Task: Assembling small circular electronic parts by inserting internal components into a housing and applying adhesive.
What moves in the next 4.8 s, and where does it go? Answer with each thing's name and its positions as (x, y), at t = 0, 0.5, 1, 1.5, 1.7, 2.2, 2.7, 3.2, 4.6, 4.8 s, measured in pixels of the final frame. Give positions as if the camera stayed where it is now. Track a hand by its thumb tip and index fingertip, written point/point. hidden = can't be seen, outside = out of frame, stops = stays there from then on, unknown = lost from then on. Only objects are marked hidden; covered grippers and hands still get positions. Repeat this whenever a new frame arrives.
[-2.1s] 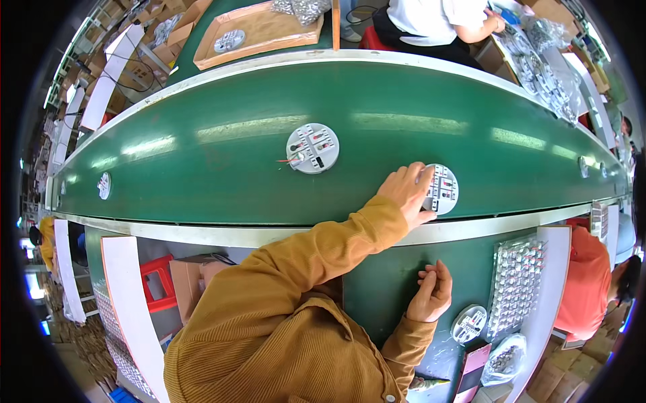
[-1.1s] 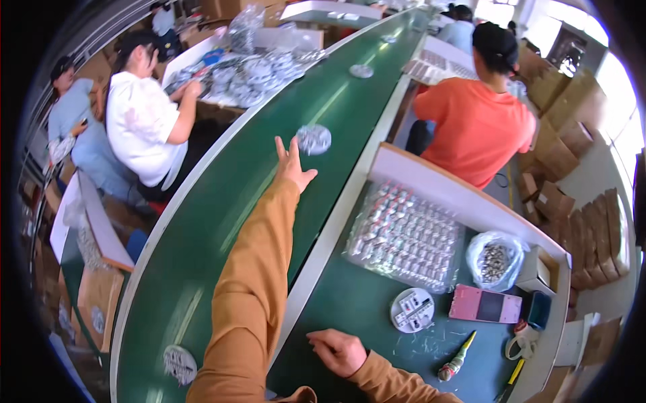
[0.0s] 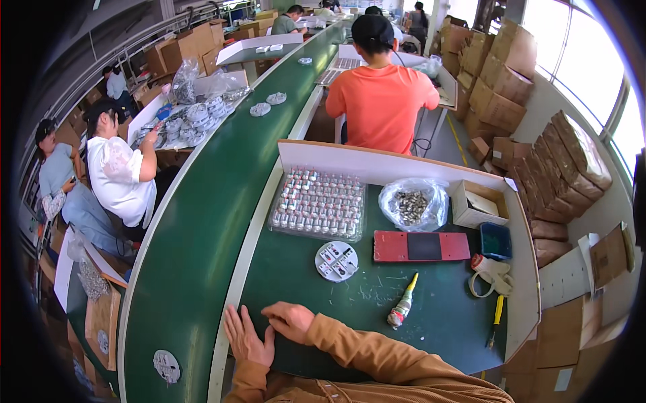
left hand: (270, 331)/(243, 309) (290, 366)/(285, 330) (285, 371)/(285, 339) (274, 357)/(272, 335) (271, 354)/(268, 332) (273, 351)/(271, 332) (278, 351)/(276, 333) (279, 348)/(265, 324) (281, 347)/(273, 330) (280, 347)/(274, 331)
right hand: (273, 320)/(265, 313) (292, 348)/(289, 348) (286, 354)/(295, 363) (278, 347)/(292, 356) (277, 350)/(292, 357) (391, 393)/(376, 399) outside (286, 335)/(274, 335) unknown

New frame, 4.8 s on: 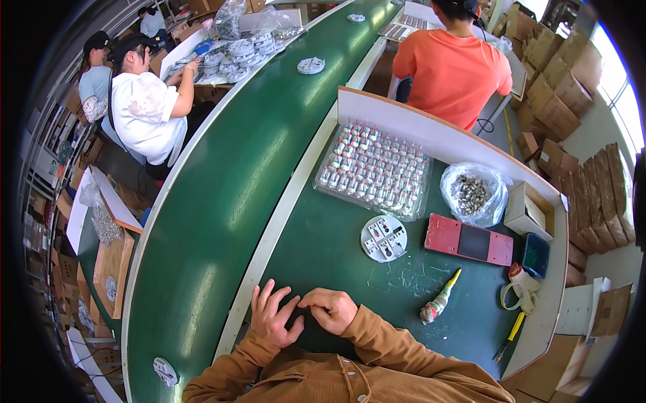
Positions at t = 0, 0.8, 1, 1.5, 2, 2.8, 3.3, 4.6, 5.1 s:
left hand: (300, 318)/(297, 300) (300, 317)/(298, 298) (301, 317)/(298, 297) (302, 317)/(297, 297) (302, 317)/(296, 294) (311, 317)/(300, 283) (308, 315)/(299, 285) unknown

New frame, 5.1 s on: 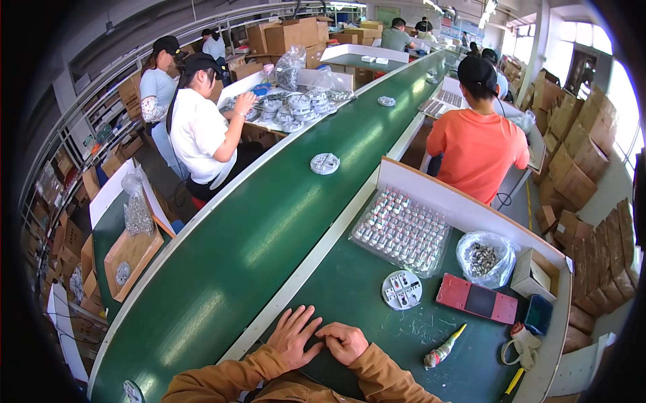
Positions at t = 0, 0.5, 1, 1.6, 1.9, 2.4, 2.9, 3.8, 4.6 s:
round grey socket housing: (402, 290) (402, 290) (402, 290) (402, 290) (402, 290) (402, 290) (366, 318) (356, 335) (355, 338)
right hand: (330, 339)/(318, 335) (330, 339)/(319, 335) (328, 340)/(318, 336) (322, 341)/(313, 335) (328, 340)/(319, 335) (340, 337)/(335, 336) (476, 277)/(473, 270) (436, 318)/(434, 311) (362, 351)/(362, 346)

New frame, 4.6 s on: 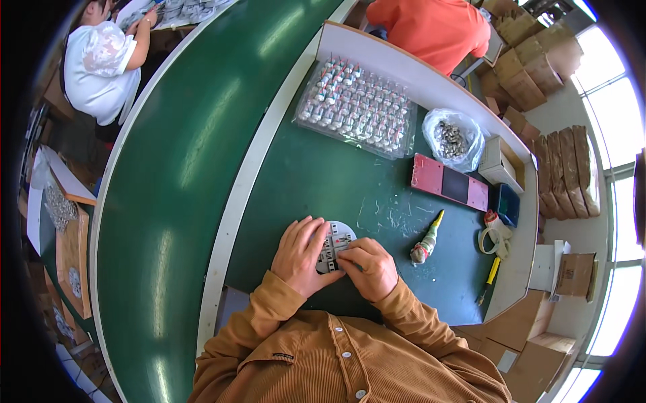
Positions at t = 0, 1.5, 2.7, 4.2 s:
round grey socket housing: (332, 247) (334, 245) (344, 229) (335, 246)
left hand: (337, 267)/(328, 223) (337, 270)/(332, 223) (360, 239)/(345, 205) (329, 273)/(315, 223)
right hand: (342, 259)/(341, 253) (348, 257)/(345, 252) (341, 77)/(354, 75) (335, 263)/(330, 255)

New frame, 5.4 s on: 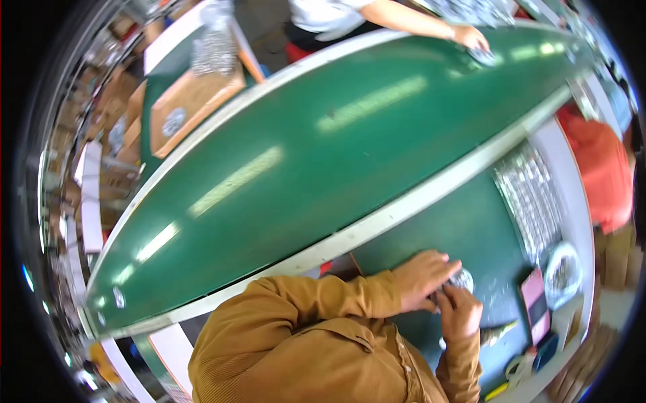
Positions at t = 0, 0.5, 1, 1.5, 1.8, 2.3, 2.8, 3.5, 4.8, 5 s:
glue tube with yellow nozzle: (495, 333) (498, 322) (500, 320) (510, 332) (498, 334) (472, 324) (459, 306) (470, 336) (484, 324) (494, 326)
left hand: (433, 304)/(456, 261) (428, 294)/(445, 261) (437, 283)/(442, 275) (437, 282)/(442, 274) (437, 290)/(440, 285) (425, 289)/(438, 282) (421, 291)/(446, 271) (422, 294)/(446, 276) (426, 306)/(452, 291) (428, 308)/(454, 291)
right hand: (440, 297)/(443, 289) (484, 318)/(500, 308) (497, 314)/(504, 318) (507, 330)/(514, 318) (498, 327)/(502, 324) (493, 318)/(467, 320) (471, 293)/(449, 304) (490, 328)/(484, 325) (465, 314)/(473, 310) (481, 334)/(490, 332)

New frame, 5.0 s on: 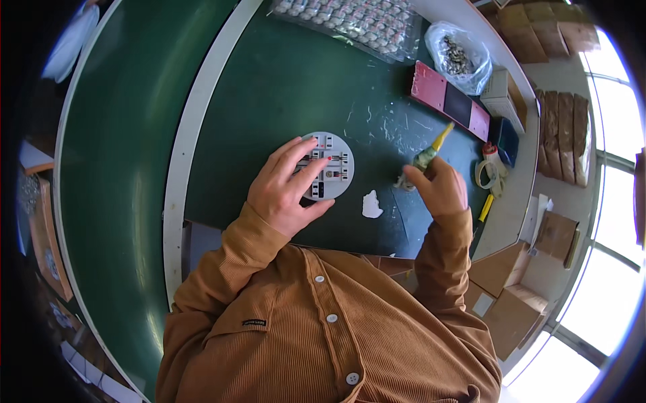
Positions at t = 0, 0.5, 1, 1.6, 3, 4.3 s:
round grey socket housing: (322, 165) (339, 151) (338, 145) (332, 149) (337, 149) (309, 143)
left hand: (323, 198)/(328, 163) (323, 184)/(326, 155) (326, 170)/(334, 159) (326, 173)/(334, 165) (324, 188)/(313, 140) (272, 119)/(263, 162)
right hand: (415, 177)/(424, 168) (385, 133)/(324, 110) (362, 149)/(320, 107) (361, 144)/(319, 107) (371, 119)/(314, 109) (350, 131)/(319, 133)

